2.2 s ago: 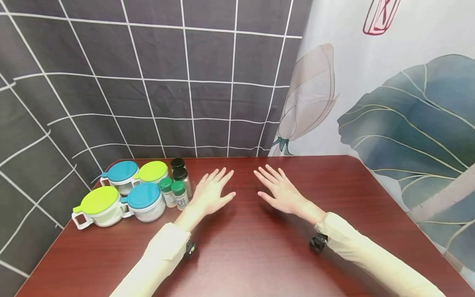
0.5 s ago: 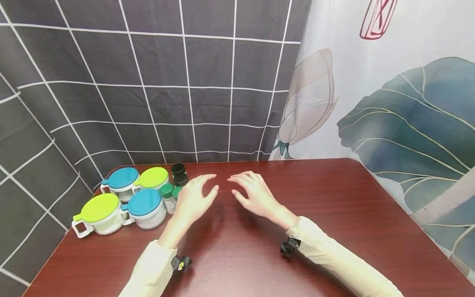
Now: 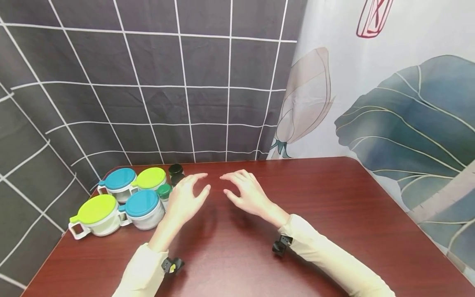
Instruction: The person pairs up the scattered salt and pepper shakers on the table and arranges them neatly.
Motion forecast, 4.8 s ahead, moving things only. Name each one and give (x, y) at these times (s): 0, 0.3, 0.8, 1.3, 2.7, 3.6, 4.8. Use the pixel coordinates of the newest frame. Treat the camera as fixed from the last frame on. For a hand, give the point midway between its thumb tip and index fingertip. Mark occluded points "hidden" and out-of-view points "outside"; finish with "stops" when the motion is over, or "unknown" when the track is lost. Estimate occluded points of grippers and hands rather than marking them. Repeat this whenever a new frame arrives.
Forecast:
left hand: (210, 181) (204, 179) (193, 179) (181, 178) (147, 181) (125, 184) (93, 192)
right hand: (224, 185) (220, 183) (211, 179) (203, 178) (188, 187) (183, 191) (181, 193)

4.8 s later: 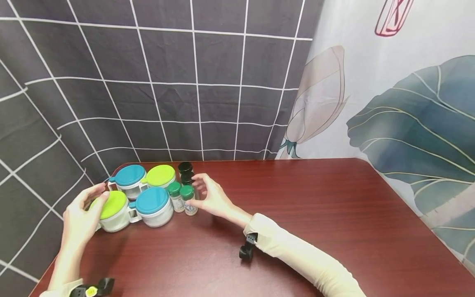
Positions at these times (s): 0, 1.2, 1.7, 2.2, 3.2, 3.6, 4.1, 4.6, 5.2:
left hand: (105, 189) (88, 203) (94, 208) (93, 220) (90, 226) (90, 226) (90, 225) (90, 225) (84, 224)

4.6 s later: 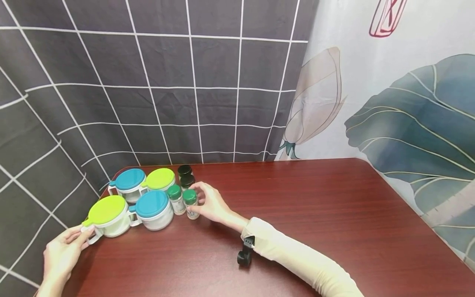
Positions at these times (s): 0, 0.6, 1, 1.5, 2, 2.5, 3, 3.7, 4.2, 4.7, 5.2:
white seasoning pot with lime-green lid: (109, 216) (106, 217) (103, 216) (100, 214) (99, 211) (99, 212) (104, 214) (120, 215) (134, 214) (144, 213) (151, 212)
small shaker with green cap: (191, 204) (191, 205) (192, 205) (194, 205) (197, 203) (200, 203) (204, 203) (208, 203) (211, 202) (215, 201) (218, 200)
left hand: (91, 228) (84, 228) (82, 226) (77, 226) (75, 225) (73, 226) (78, 228) (98, 227) (113, 225) (125, 220) (130, 218)
right hand: (190, 200) (190, 200) (191, 200) (192, 200) (195, 199) (199, 198) (203, 199) (207, 198) (210, 198) (214, 197) (217, 196)

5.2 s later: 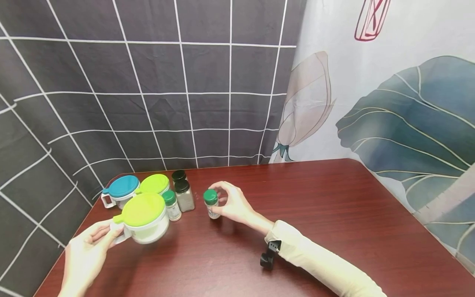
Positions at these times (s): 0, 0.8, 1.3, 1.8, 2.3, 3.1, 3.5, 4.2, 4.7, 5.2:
white seasoning pot with lime-green lid: (145, 218) (157, 217) (169, 216) (184, 216) (195, 213) (210, 206) (215, 201) (221, 193) (221, 192) (221, 188)
small shaker with green cap: (212, 204) (220, 203) (227, 201) (233, 200) (239, 200) (247, 194) (248, 193) (250, 188) (250, 185) (250, 182)
left hand: (123, 225) (134, 223) (148, 219) (165, 219) (177, 217) (193, 210) (198, 205) (206, 197) (208, 196) (209, 192)
right hand: (211, 200) (220, 199) (227, 197) (233, 197) (240, 196) (248, 189) (249, 187) (251, 183) (251, 181) (251, 177)

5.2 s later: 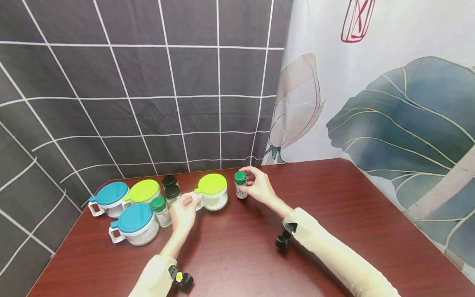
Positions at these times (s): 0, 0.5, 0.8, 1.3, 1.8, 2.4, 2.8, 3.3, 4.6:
white seasoning pot with lime-green lid: (212, 191) (215, 187) (216, 185) (218, 182) (220, 181) (221, 181) stops
left hand: (200, 196) (203, 191) (205, 189) (207, 186) (210, 184) (212, 184) stops

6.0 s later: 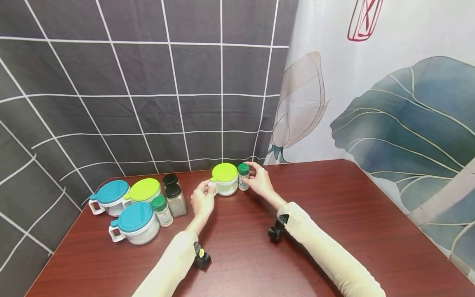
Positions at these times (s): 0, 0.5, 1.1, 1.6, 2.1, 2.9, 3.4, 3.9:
left hand: (215, 182) (214, 182) (212, 184) (211, 183) (207, 182) (196, 186) (189, 187) (180, 188)
right hand: (246, 172) (246, 171) (247, 171) (249, 170) (247, 169) (235, 174) (222, 179) (213, 182)

